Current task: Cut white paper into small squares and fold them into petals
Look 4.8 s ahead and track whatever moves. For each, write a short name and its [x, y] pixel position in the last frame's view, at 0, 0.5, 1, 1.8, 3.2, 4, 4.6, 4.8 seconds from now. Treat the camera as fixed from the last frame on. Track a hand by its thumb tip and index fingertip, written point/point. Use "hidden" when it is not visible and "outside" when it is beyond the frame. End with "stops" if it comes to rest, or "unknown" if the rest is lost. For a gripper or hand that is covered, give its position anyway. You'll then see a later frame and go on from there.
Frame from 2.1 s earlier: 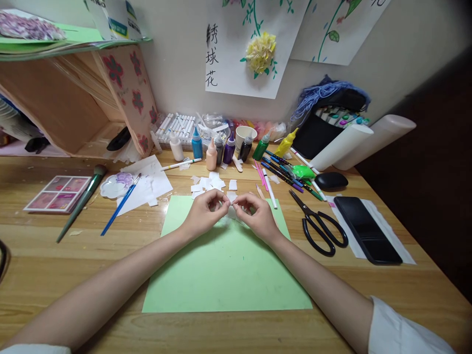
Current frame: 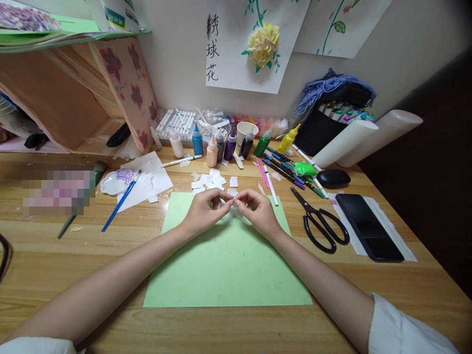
left hand: [234, 202]/[233, 201] [233, 202]/[234, 201] [231, 201]/[230, 204] [212, 190]/[213, 194] [231, 207]/[236, 206] [233, 205]/[231, 208] [231, 202]/[231, 205] [229, 200]/[227, 205]
right hand: [235, 201]/[235, 203] [235, 201]/[236, 204] [234, 203]/[235, 207] [243, 197]/[242, 204] [252, 201]/[249, 198] [239, 203]/[236, 205] [239, 203]/[236, 205] [241, 201]/[239, 203]

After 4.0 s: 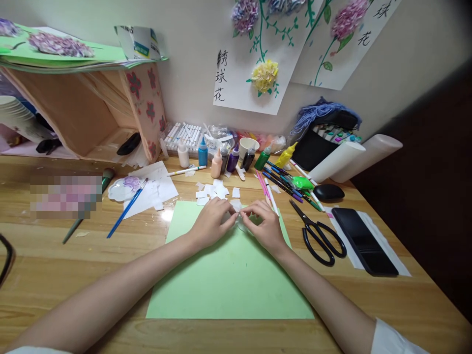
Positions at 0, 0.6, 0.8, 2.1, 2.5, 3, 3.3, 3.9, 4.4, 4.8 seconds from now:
left hand: [237, 215]/[235, 218] [235, 212]/[234, 215] [233, 210]/[231, 215] [237, 213]/[236, 213] [238, 211]/[235, 212] [239, 214]/[236, 215] [243, 221]/[237, 216] [224, 208]/[222, 208] [219, 202]/[218, 202] [216, 201]/[216, 204]
right hand: [243, 213]/[239, 215] [242, 213]/[239, 215] [245, 211]/[242, 213] [240, 215]/[236, 215] [242, 219]/[236, 214] [241, 218]/[239, 218] [241, 215]/[241, 218] [252, 207]/[252, 211] stops

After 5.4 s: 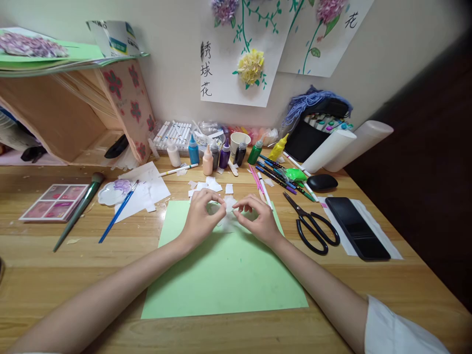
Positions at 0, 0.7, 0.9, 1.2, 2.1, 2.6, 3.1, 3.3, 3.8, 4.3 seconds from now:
left hand: [223, 204]/[223, 206] [229, 214]/[230, 213] [229, 214]/[229, 213] [229, 213]/[229, 214] [230, 214]/[231, 215] [229, 214]/[229, 216] [230, 218]/[229, 220] [230, 216]/[231, 217] stops

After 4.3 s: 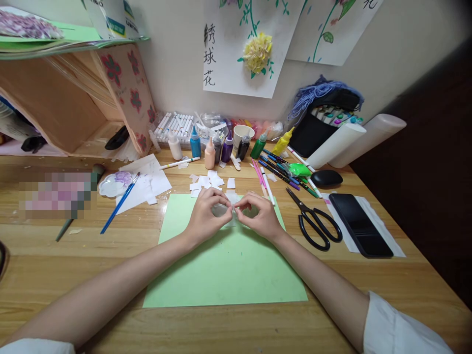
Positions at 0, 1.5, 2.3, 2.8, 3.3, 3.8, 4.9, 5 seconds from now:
right hand: [237, 210]/[236, 211] [237, 210]/[240, 214] [240, 208]/[239, 209] [240, 202]/[239, 204] [241, 200]/[240, 202] [239, 203]/[242, 203] [240, 208]/[239, 216] [240, 207]/[240, 216]

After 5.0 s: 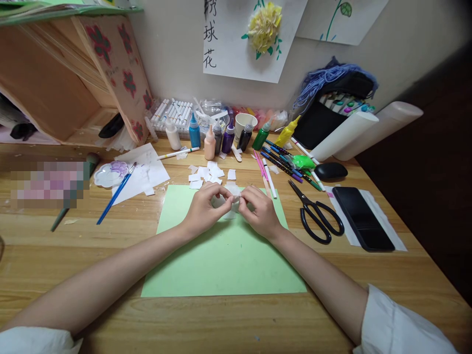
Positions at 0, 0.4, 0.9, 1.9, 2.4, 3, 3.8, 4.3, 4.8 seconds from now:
left hand: [233, 198]/[231, 202] [224, 192]/[223, 195] [223, 186]/[221, 190] [233, 198]/[232, 196] [234, 198]/[233, 197] [231, 200]/[230, 202] stops
right hand: [241, 199]/[240, 208] [248, 192]/[249, 203] [243, 195]/[249, 198] [237, 202]/[237, 206] stops

